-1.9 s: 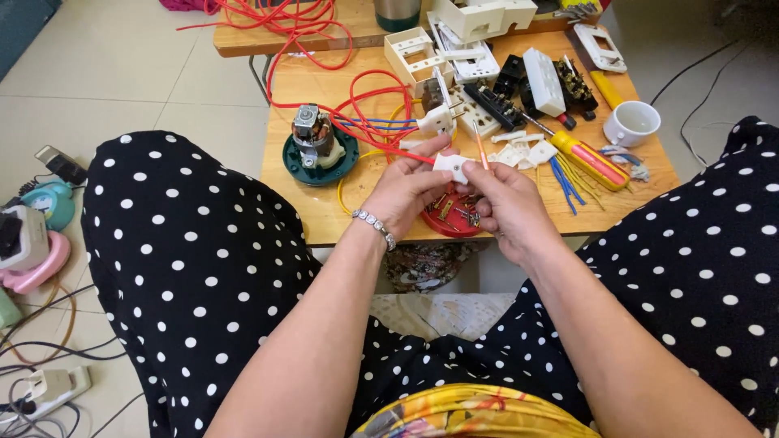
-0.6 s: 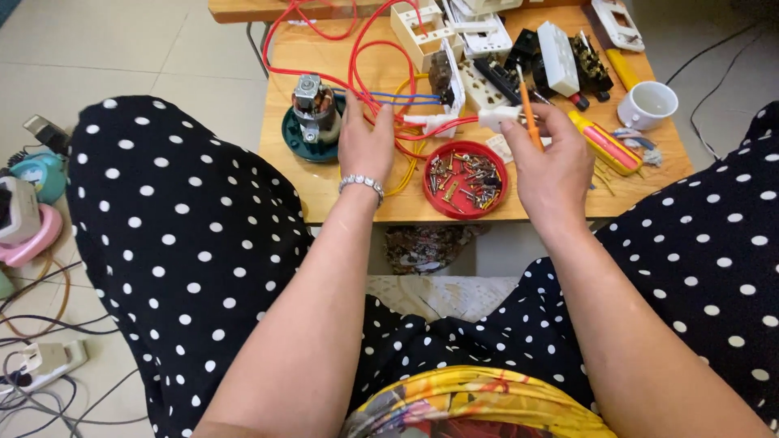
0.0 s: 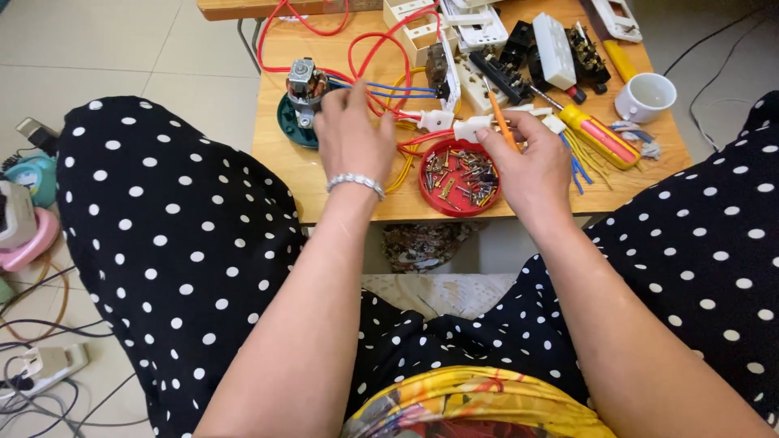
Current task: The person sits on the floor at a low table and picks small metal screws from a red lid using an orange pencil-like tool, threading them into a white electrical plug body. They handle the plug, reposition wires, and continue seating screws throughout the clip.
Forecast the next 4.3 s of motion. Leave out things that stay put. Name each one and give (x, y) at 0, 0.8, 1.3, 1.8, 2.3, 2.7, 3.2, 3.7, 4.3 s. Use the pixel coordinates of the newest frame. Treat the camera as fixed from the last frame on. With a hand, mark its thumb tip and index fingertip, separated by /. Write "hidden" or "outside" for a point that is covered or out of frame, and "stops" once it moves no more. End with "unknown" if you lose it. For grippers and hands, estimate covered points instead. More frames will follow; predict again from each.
white electrical plug: (472, 128) (420, 124) (427, 123) (435, 139) (437, 137) (434, 134) (434, 133) (435, 137) (439, 139)
thin orange screwdriver: (503, 123) (485, 132) (460, 148) (457, 162) (456, 159) (454, 160) (455, 162) (462, 171) (465, 172)
red electrical cable: (365, 95) (340, 96) (346, 96) (350, 101) (355, 109) (354, 108) (354, 109) (354, 111) (349, 106)
left hand: (391, 120)/(364, 82) (417, 136)/(414, 118) (425, 139)/(420, 124) (434, 154)/(427, 141) (436, 154)/(430, 138) (432, 152)/(426, 136) (431, 154)/(424, 137) (434, 155)/(429, 135) (433, 154)/(431, 134)
right hand: (480, 136)/(491, 122) (483, 157)/(485, 133) (469, 173)/(468, 155) (471, 183)/(462, 169) (470, 177)/(457, 167) (467, 182)/(460, 168) (467, 182)/(458, 172) (464, 170)/(458, 171) (471, 173)/(464, 179)

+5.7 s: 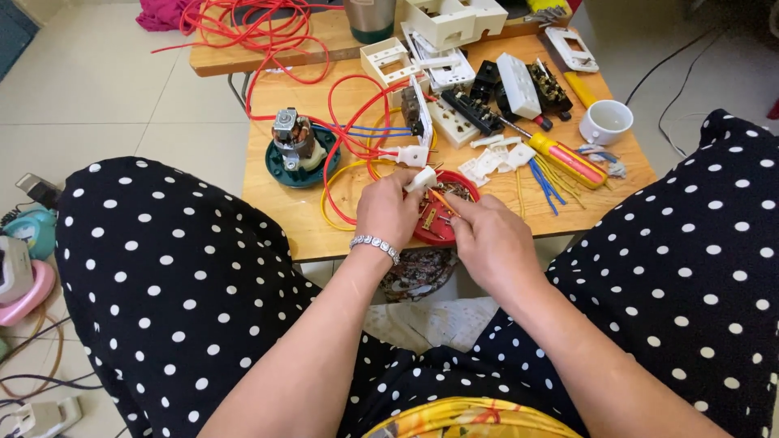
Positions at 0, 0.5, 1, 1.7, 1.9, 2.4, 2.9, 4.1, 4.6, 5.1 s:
thin orange screwdriver: (444, 202) (453, 208) (457, 208) (450, 202) (454, 206) (448, 203) (448, 205) (462, 211) stops
right hand: (456, 225)/(442, 199) (456, 228)/(451, 201) (459, 226)/(454, 199) (463, 218)/(455, 202) (459, 219)/(451, 202) (463, 216)/(453, 206) stops

